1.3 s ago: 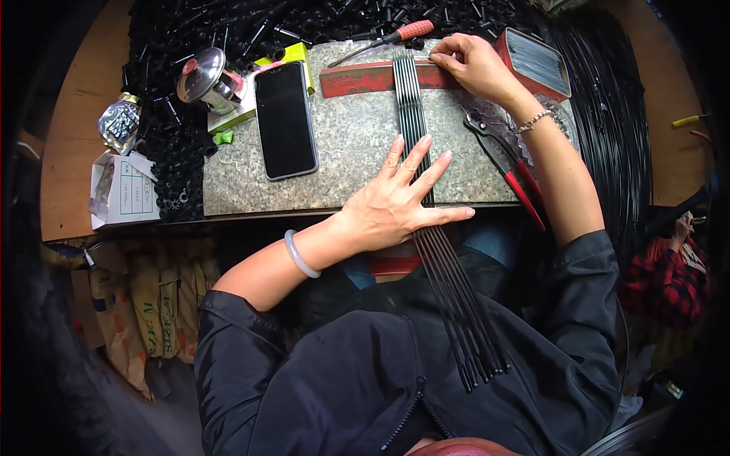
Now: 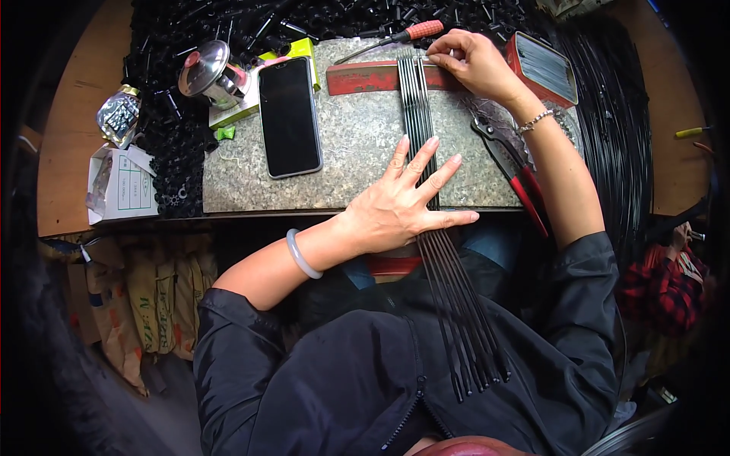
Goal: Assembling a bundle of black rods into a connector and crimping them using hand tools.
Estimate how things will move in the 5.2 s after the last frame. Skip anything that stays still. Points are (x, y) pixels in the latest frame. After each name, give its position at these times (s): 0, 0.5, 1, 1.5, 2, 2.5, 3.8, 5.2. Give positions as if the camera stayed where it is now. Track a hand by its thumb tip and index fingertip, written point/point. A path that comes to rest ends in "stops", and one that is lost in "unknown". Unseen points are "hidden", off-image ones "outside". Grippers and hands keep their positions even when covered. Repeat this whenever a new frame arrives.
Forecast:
red-handled awl: (397, 38) (397, 38) (397, 38) (397, 38) (397, 38) (400, 37) (454, 24) (447, 25)
right hand: (435, 57)/(434, 52) (433, 56)/(431, 49) (432, 57)/(428, 50) (432, 58)/(422, 52) (430, 56)/(417, 50) (440, 32)/(433, 23) (464, 17)/outside (452, 1)/outside

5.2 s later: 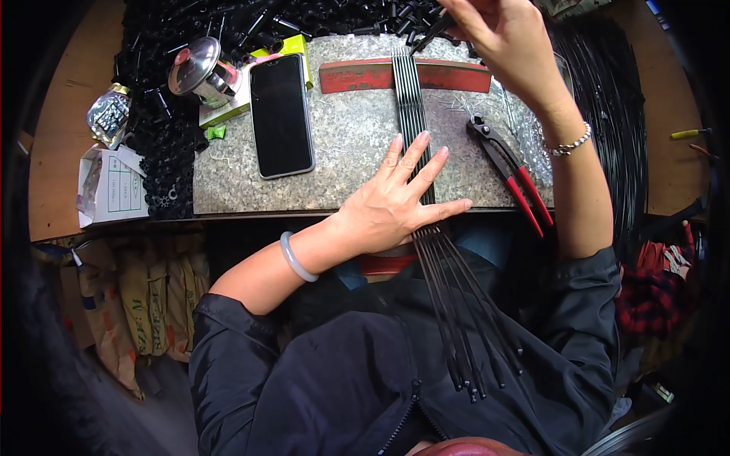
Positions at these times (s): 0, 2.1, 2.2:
red-handled awl: (445, 23) (434, 34) (434, 34)
left hand: (425, 217)/(470, 203) (430, 229)/(468, 218) (430, 229)/(468, 218)
right hand: outside (517, 43)/(518, 37) (502, 41)/(502, 36)

